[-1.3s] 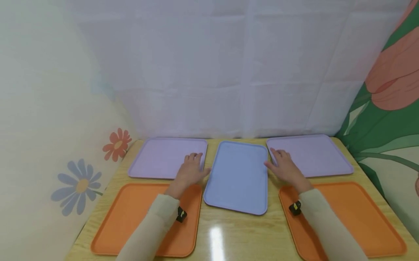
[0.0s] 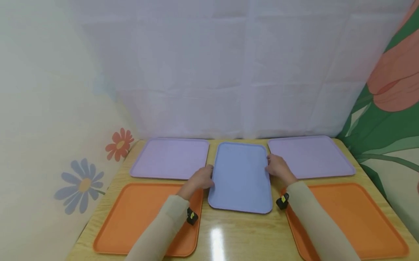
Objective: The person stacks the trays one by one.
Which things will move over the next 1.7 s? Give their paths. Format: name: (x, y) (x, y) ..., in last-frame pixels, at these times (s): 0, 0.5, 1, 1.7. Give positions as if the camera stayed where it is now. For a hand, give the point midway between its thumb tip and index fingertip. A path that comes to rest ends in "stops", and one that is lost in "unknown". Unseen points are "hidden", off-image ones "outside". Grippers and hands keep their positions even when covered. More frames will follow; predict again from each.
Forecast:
right hand: (254, 162) (253, 160) (262, 156) (302, 165)

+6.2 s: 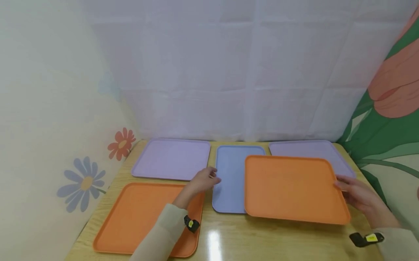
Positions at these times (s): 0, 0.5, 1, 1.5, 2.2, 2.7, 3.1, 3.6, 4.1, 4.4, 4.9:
orange tray: (293, 188) (275, 180) (262, 178) (252, 175) (250, 164) (246, 157) (243, 156) (240, 160) (246, 176) (247, 180) (246, 180)
left hand: (206, 174) (210, 172) (206, 174) (197, 167) (190, 156) (205, 161) (202, 157) (196, 157) (200, 165) stops
right hand: (316, 179) (297, 173) (286, 171) (279, 171) (275, 171) (265, 172) (259, 175) (262, 170) (261, 166) (260, 169) (259, 170)

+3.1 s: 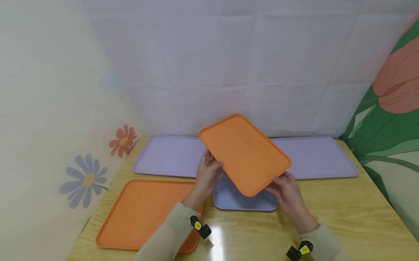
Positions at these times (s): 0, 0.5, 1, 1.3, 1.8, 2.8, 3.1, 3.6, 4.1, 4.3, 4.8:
orange tray: (244, 153) (241, 157) (247, 173) (248, 177) (247, 177) (246, 171) (245, 171) (246, 174) stops
left hand: (203, 154) (197, 154) (201, 162) (202, 164) (203, 164) (205, 160) (205, 160) (204, 160) (178, 158) (158, 162) (126, 176)
right hand: (260, 172) (263, 167) (262, 163) (261, 166) (260, 167) (256, 162) (254, 164) (257, 165) (256, 167) (257, 168) (257, 173)

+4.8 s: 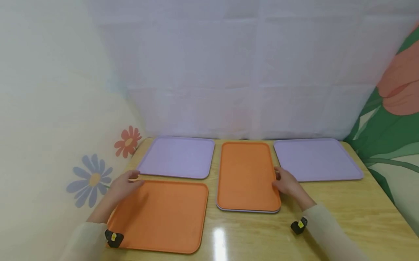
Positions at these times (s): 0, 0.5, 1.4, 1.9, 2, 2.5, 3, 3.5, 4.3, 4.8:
orange tray: (160, 215) (160, 215) (159, 213) (159, 212) (159, 212) (161, 199) (180, 175) (205, 158) (228, 156) (233, 158)
left hand: (130, 176) (120, 183) unknown
right hand: (260, 174) (260, 181) (260, 181) (260, 181) (260, 181) (260, 181) (260, 173) (243, 170) (236, 166) (244, 167)

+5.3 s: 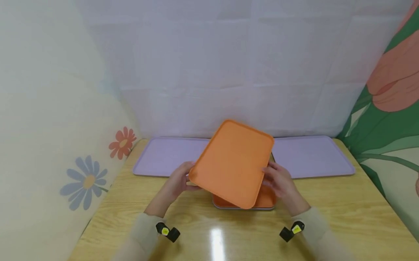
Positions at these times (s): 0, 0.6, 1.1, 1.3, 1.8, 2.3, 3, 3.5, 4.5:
orange tray: (233, 163) (239, 170) (242, 170) (243, 169) (243, 169) (243, 170) (243, 172) stops
left hand: (184, 163) (196, 161) (199, 163) (200, 162) (202, 162) (203, 164) (203, 168) (194, 162) (138, 150)
right hand: (249, 164) (254, 161) (255, 161) (255, 160) (254, 160) (253, 161) (254, 164) (254, 168) (256, 175)

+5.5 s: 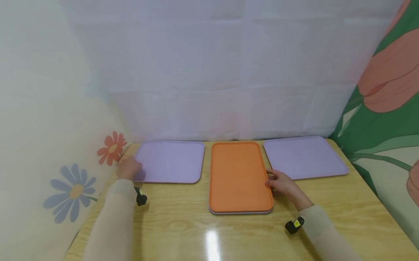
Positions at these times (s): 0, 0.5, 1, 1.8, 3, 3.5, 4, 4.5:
lavender tray: (168, 162) (167, 164) (166, 165) (162, 161) (201, 154) (214, 155) (218, 157) (222, 161)
left hand: (124, 164) (118, 171) (116, 169) (112, 166) (152, 169) (168, 172) (178, 177) (174, 171)
right hand: (252, 177) (252, 177) (252, 178) (253, 176) (229, 171) (225, 169) (229, 166) (238, 165)

